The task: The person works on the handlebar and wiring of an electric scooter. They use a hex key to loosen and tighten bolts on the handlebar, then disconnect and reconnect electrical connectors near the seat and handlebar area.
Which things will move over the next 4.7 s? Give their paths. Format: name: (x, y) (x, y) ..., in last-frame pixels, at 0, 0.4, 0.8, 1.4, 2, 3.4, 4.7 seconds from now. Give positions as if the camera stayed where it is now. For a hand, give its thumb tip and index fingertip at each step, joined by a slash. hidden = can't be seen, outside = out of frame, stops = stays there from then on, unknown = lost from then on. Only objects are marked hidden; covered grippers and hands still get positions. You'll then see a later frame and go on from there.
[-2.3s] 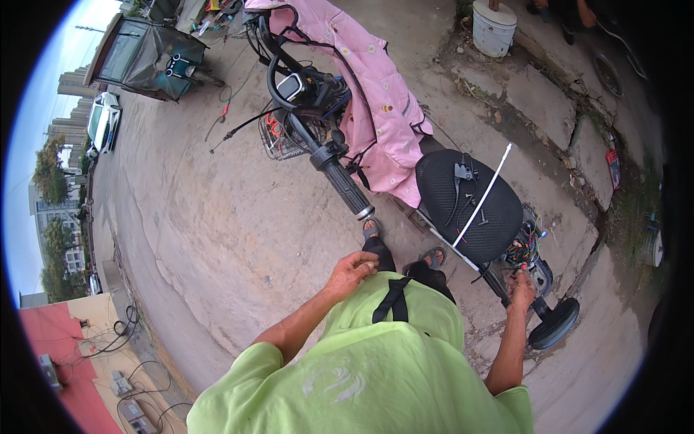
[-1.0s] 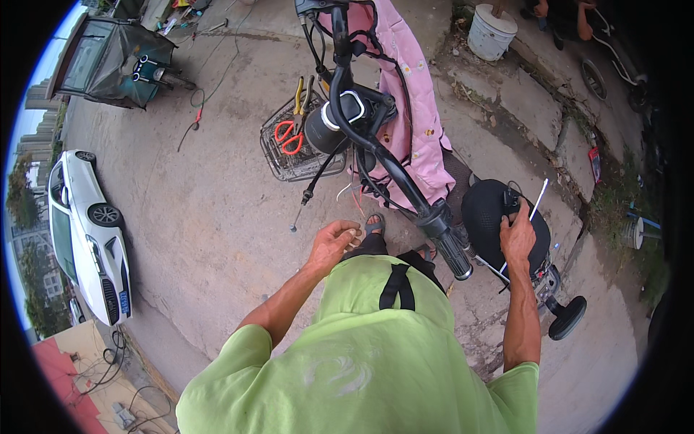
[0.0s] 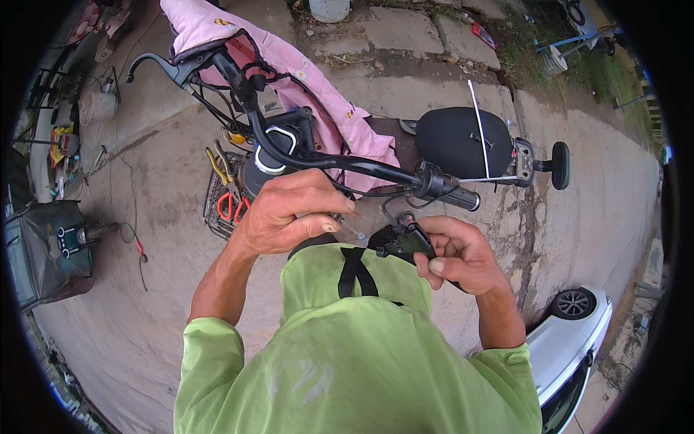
black brake lever assembly: (407, 241) (383, 243) (395, 235) (389, 242) (358, 266) (356, 261) (352, 243)
black brake cable with metal end: (347, 226) (368, 194) (382, 173) (384, 174) (327, 226) (323, 232) (311, 226)
left hand: (336, 227)/(347, 207) (357, 231)/(373, 214) (369, 226)/(379, 208) (342, 239)/(336, 203) (351, 261)/(358, 253) (331, 227)/(352, 238) (332, 202)/(350, 233)
right hand: (435, 267)/(413, 227) (397, 264)/(387, 235) (406, 249)/(392, 232) (387, 254)/(381, 234) (356, 281)/(362, 239) (347, 282)/(360, 245) (359, 257)/(354, 235)

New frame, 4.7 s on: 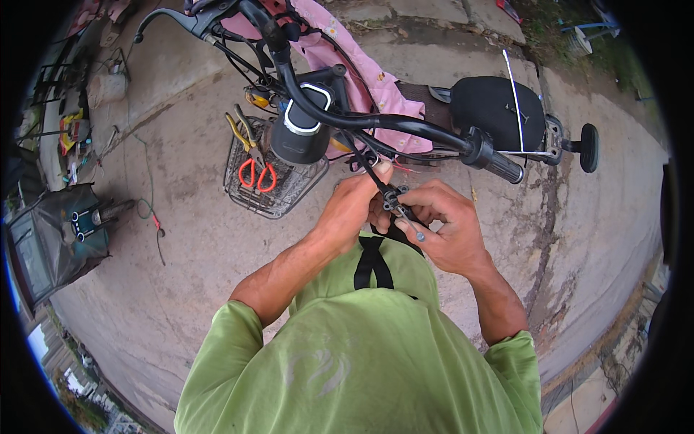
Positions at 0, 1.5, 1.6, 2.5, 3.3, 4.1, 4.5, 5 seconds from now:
black brake lever assembly: (397, 210) (437, 226) (437, 226) (428, 240) (438, 227) (434, 217) (441, 218) (436, 222)
black brake cable with metal end: (382, 186) (412, 190) (412, 190) (426, 218) (424, 216) hidden hidden hidden
left hand: (379, 164)/(394, 199) (418, 202)/(427, 190) (419, 203)/(428, 190) (403, 215)/(409, 208) (415, 225)/(422, 210) (422, 213)/(415, 203) (425, 215)/(419, 204) (419, 218)/(417, 207)
right hand: (407, 225)/(403, 201) (458, 235)/(449, 225) (458, 236)/(449, 225) (434, 237)/(436, 246) (440, 240)/(450, 224) (432, 224)/(442, 213) (437, 228)/(446, 215) (433, 232)/(441, 226)

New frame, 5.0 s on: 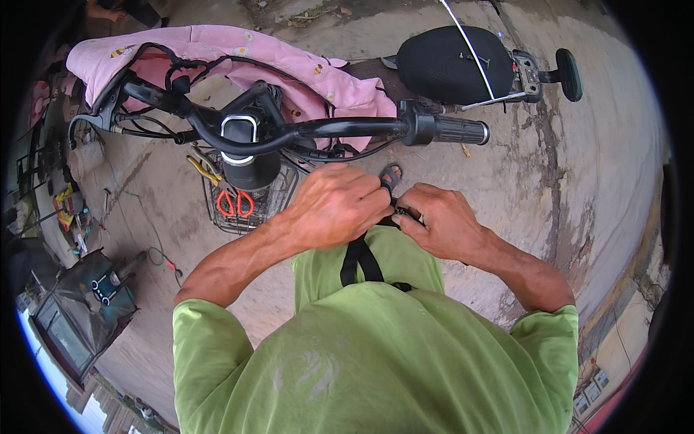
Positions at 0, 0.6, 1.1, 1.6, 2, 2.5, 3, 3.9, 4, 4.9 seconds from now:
black brake lever assembly: (401, 213) (406, 223) (403, 232) (395, 235) (395, 234) (399, 229) (403, 230) (404, 229) (404, 230) (397, 239)
black brake cable with metal end: hidden (378, 219) (377, 224) (372, 229) (365, 226) (374, 224) (380, 227) (373, 215) (374, 215) (365, 224)
left hand: (381, 214)/(372, 205) (373, 230)/(377, 209) (371, 233)/(383, 210) (372, 242)/(378, 222) (371, 240)/(376, 220) (368, 234)/(370, 215) (369, 234)/(372, 221) (376, 227)/(377, 211) (376, 227)/(376, 210) (368, 237)/(364, 220)
right hand: (404, 222)/(412, 212) (413, 240)/(419, 225) (402, 246)/(417, 231) (389, 254)/(395, 233) (392, 248)/(391, 224) (393, 251)/(397, 214) (394, 251)/(398, 218) (389, 247)/(402, 215) (390, 248)/(402, 214) (395, 254)/(392, 228)

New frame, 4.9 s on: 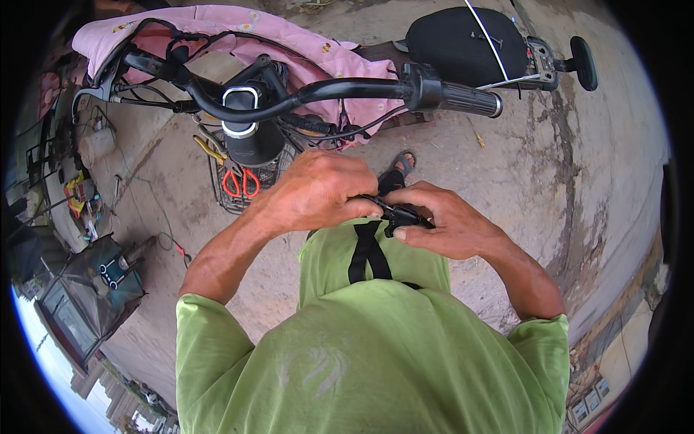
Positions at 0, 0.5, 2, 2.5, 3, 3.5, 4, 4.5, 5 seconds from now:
black brake lever assembly: (403, 217) (402, 206) (395, 195) (395, 190) (404, 180) (406, 178) (403, 189) (388, 188) (382, 191)
black brake cable with metal end: (369, 199) (377, 196) hidden hidden hidden hidden (370, 174) (359, 176) (356, 179)
left hand: (372, 213)/(367, 195) (374, 208)/(372, 187) (363, 200)/(352, 180) (366, 197)/(360, 176) (374, 186)/(368, 165) (372, 180)/(372, 160) (359, 186)/(366, 168) (348, 185)/(357, 169) (340, 186)/(349, 170)
right hand: (401, 234)/(399, 206) (406, 221)/(407, 197) (402, 207)/(398, 179) (403, 202)/(397, 175) (408, 188)/(406, 170) (407, 186)/(400, 182) (414, 210)/(410, 181) (403, 213)/(402, 179) (381, 216)/(395, 194)

